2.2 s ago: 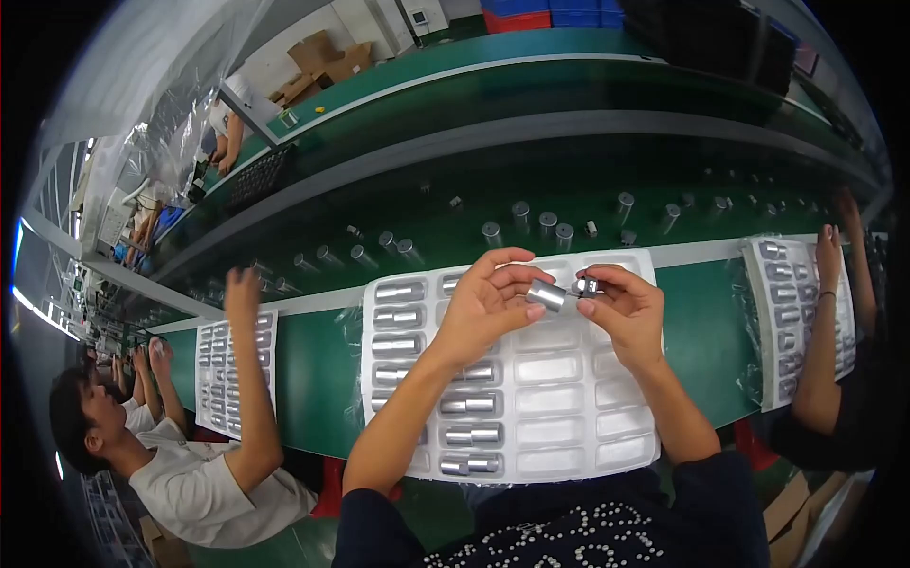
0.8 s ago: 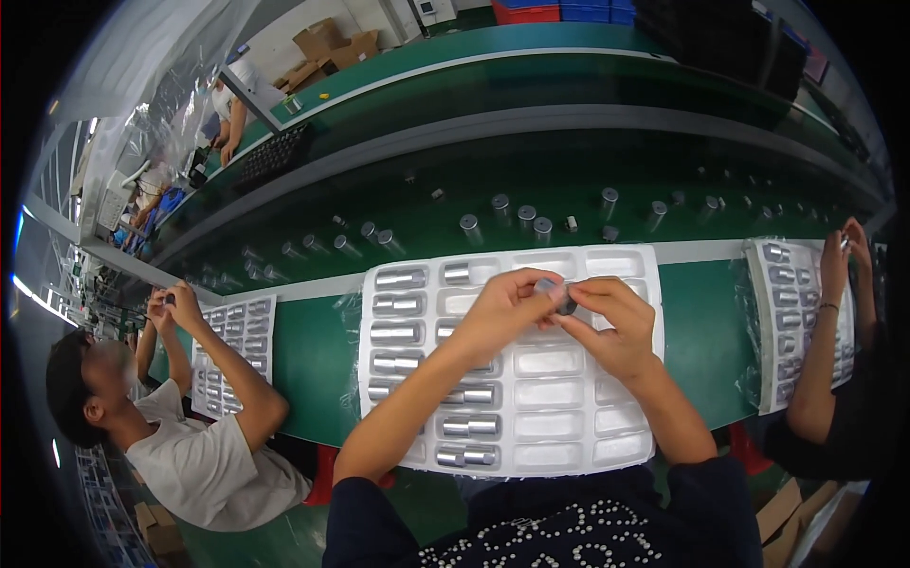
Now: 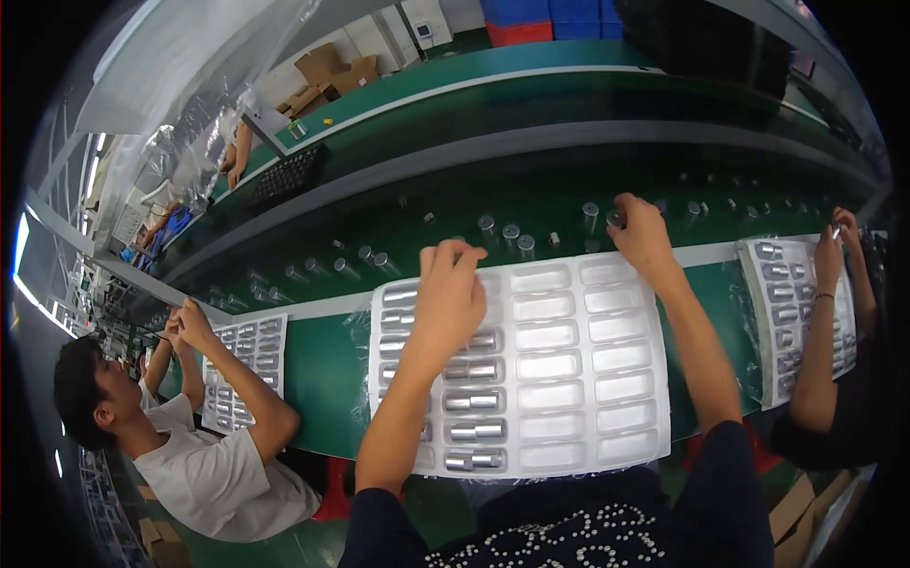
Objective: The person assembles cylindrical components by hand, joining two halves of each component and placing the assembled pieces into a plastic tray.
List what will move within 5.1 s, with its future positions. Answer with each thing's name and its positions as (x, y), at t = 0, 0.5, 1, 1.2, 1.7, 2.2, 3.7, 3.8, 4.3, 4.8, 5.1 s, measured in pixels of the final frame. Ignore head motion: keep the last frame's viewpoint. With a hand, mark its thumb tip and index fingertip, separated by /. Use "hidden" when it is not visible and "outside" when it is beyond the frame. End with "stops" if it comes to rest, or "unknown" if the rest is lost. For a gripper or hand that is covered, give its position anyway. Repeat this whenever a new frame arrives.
silver cylindrical shell: (616, 219) (561, 232) (507, 246) stops
silver cylindrical shell: hidden hidden (522, 276) (527, 283) (540, 286) (533, 281) (614, 236) (610, 237) (558, 248) stops
dark plug insert: (591, 244) (586, 249) (578, 256) (569, 272) (563, 282) (557, 289) hidden hidden hidden hidden hidden
silver cylindrical shell: (483, 342) (483, 342) (483, 342) (483, 342) (483, 342) (483, 342) (483, 342) (483, 342) (495, 327) (530, 296) (539, 295)
dark plug insert: hidden hidden hidden hidden hidden hidden hidden hidden (599, 193) (577, 277) (567, 278)
left hand: (486, 283)/(481, 259) (466, 294)/(463, 274) (529, 295)/(529, 262) (515, 280)/(525, 254) (515, 278)/(532, 265) (526, 292)/(527, 265) (483, 348)/(477, 326) (479, 349)/(480, 325) (492, 343)/(498, 321) (526, 295)/(540, 277) (531, 286)/(543, 281)
right hand: (617, 226)/(618, 204) (583, 243)/(587, 235) (593, 249)/(577, 240) (587, 272)/(575, 254) (564, 303)/(572, 270) (558, 308)/(564, 279) (613, 247)/(615, 228) (611, 245)/(612, 225) (596, 209)/(599, 196) (584, 287)/(578, 260) (575, 296)/(569, 264)

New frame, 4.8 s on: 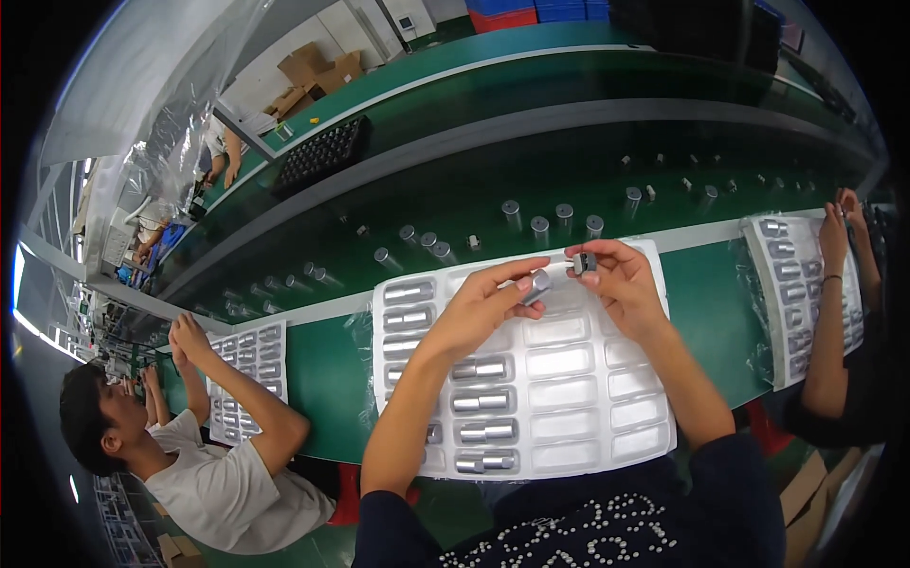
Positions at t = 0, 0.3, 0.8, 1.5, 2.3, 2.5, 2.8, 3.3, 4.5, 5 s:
silver cylindrical shell: (535, 287) (545, 286) (546, 284) (544, 281) (545, 277) (545, 272) (543, 268) (567, 283) (599, 233) (662, 190)
dark plug insert: (583, 264) (573, 266) (561, 282) hidden hidden hidden hidden hidden hidden hidden
left hand: (531, 287)/(544, 266) (535, 277)/(547, 270) (535, 274)/(544, 270) (563, 295)/(552, 257) (567, 286)/(554, 268) (569, 278)/(554, 268) (563, 271)/(548, 262) (576, 293)/(565, 280) (573, 323)/(566, 256) (547, 316)/(552, 312)
right hand: (590, 275)/(582, 246) (582, 284)/(573, 251) (567, 301)/(569, 271) (566, 302)/(563, 278) (568, 300)/(562, 276) (557, 294)/(556, 278) (568, 287)/(566, 273) (570, 299)/(568, 277) (601, 247)/(604, 223) (669, 194)/(674, 178)

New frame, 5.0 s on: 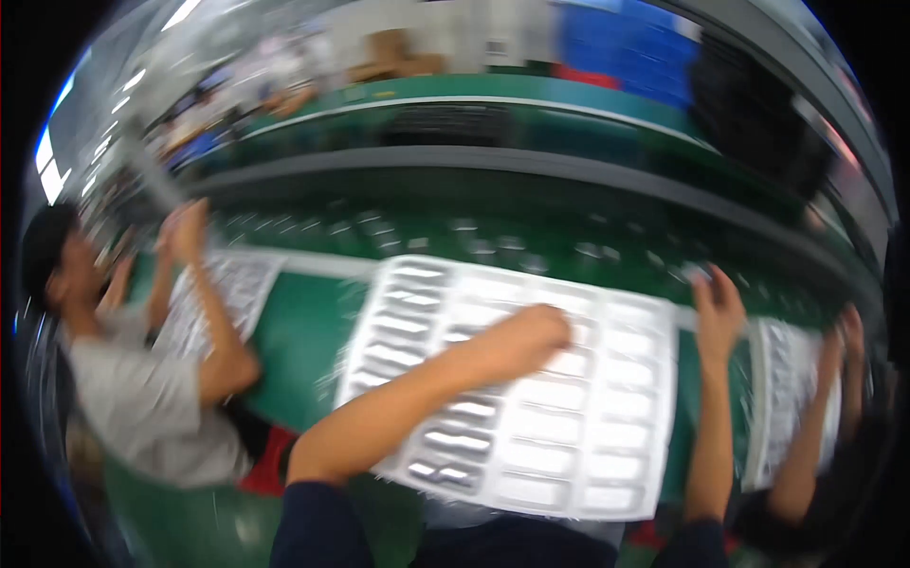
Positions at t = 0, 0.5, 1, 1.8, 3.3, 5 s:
silver cylindrical shell: (698, 275) (703, 300) hidden hidden (638, 281) (638, 281)
silver cylindrical shell: hidden hidden hidden (363, 442) (610, 433) (616, 463)
dark plug insert: hidden hidden hidden hidden (620, 419) (625, 442)
left hand: (559, 351)/(564, 349) (571, 350)/(572, 345) (564, 254)/(557, 255) (396, 387)/(395, 354) (584, 446)/(580, 413) (598, 463)/(601, 442)
right hand: (703, 281)/(711, 270) (692, 305)/(704, 291) (661, 247)/(671, 235) (731, 313)/(722, 295) (634, 419)/(615, 402) (623, 455)/(615, 424)

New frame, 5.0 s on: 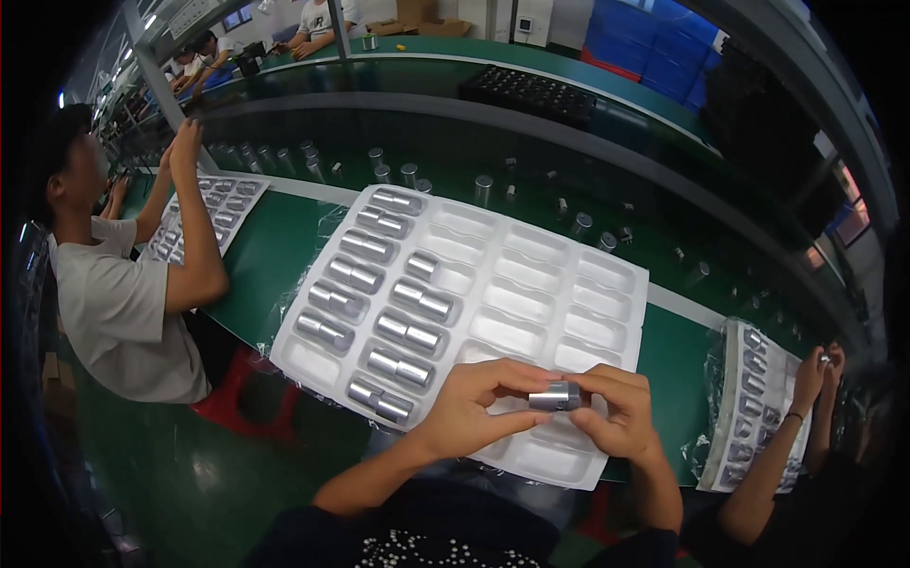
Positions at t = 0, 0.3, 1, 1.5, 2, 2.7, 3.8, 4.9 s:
silver cylindrical shell: (547, 398) (542, 406) (681, 250) (527, 217) stops
silver cylindrical shell: (394, 409) (394, 409) (397, 408) (398, 407) (448, 360) (499, 404) (503, 393) (630, 251)
dark plug insert: hidden hidden hidden hidden (632, 268) (535, 410) (499, 412) hidden
left hand: (540, 416)/(545, 391) (542, 430)/(554, 395) (464, 445)/(472, 409) (387, 414)/(393, 389) (438, 381)/(441, 338) (493, 425)/(502, 382) (514, 427)/(521, 369) (381, 410)/(386, 384)
right hand: (568, 411)/(563, 376) (585, 403)/(560, 395) (647, 261)/(661, 244) (659, 243)/(662, 235) (640, 271)/(631, 246) (522, 436)/(534, 390) (503, 432)/(512, 398) (628, 250)/(630, 233)

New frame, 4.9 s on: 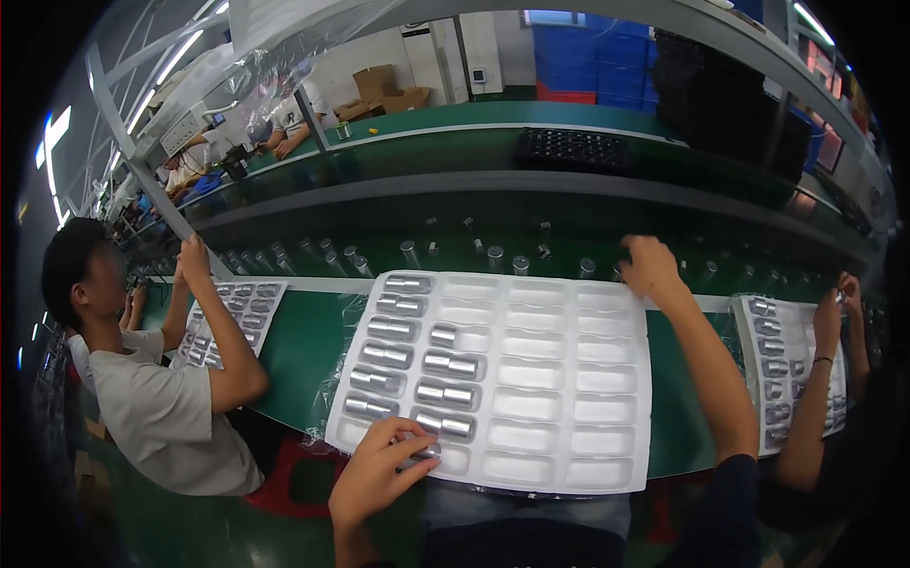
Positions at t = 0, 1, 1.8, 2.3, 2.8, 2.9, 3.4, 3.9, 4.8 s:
silver cylindrical shell: (623, 268) (543, 279) stops
silver cylindrical shell: (424, 450) (504, 435) (512, 459) (513, 458) (513, 492) (518, 497) (535, 358) (560, 281) (560, 281)
dark plug insert: hidden (577, 375) (562, 446) (559, 448) (557, 488) (555, 492) hidden hidden hidden
silver cylindrical shell: (428, 420) (428, 420) (428, 420) (428, 420) (428, 420) (428, 420) (427, 420) (427, 419) (500, 420)
left hand: (433, 467)/(433, 442) (525, 444)/(510, 408) (541, 464)/(542, 431) (546, 470)/(543, 434) (538, 497)/(542, 470) (537, 499)/(540, 474) (506, 448)/(494, 417) (438, 439)/(437, 411) (491, 427)/(500, 394)
right hand: (622, 268)/(619, 252) (589, 367)/(571, 349) (564, 461)/(558, 430) (556, 466)/(551, 431) (558, 496)/(534, 466) (555, 502)/(537, 472) (562, 368)/(567, 337) (617, 251)/(620, 237) (610, 336)/(581, 341)

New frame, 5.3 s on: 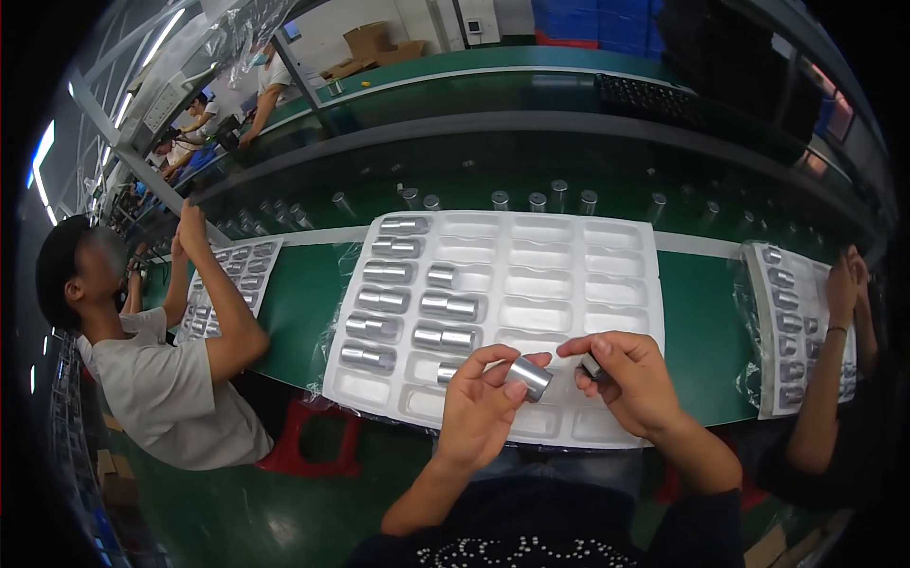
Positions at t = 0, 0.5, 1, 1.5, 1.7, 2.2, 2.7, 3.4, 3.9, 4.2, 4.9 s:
silver cylindrical shell: (529, 378) (545, 391) (552, 397) (557, 406) (556, 406) (554, 419) (552, 421) (581, 309) (592, 239) (595, 205) (595, 205)
dark plug insert: (593, 366) (582, 383) (588, 382) (580, 401) (580, 401) (575, 416) (572, 417) hidden hidden hidden hidden
silver cylindrical shell: (448, 373) (448, 373) (448, 373) (448, 373) (448, 373) (448, 373) (448, 373) (454, 372) (449, 377) (460, 366) (538, 378)
left hand: (516, 387)/(517, 352) (537, 412)/(531, 372) (544, 419)/(536, 380) (548, 429)/(543, 401) (547, 430)/(544, 402) (544, 442)/(542, 414) (555, 445)/(547, 415) (453, 396)/(452, 367) (458, 392)/(459, 363) (469, 385)/(470, 351) (532, 387)/(541, 359)
right hand: (595, 350)/(569, 342) (585, 404)/(583, 362) (602, 386)/(596, 355) (591, 393)/(571, 379) (581, 419)/(573, 382) (581, 436)/(568, 398) (578, 418)/(572, 412) (631, 204)/(637, 188) (594, 170)/(595, 163) (631, 126)/(613, 129) (568, 382)/(554, 336)

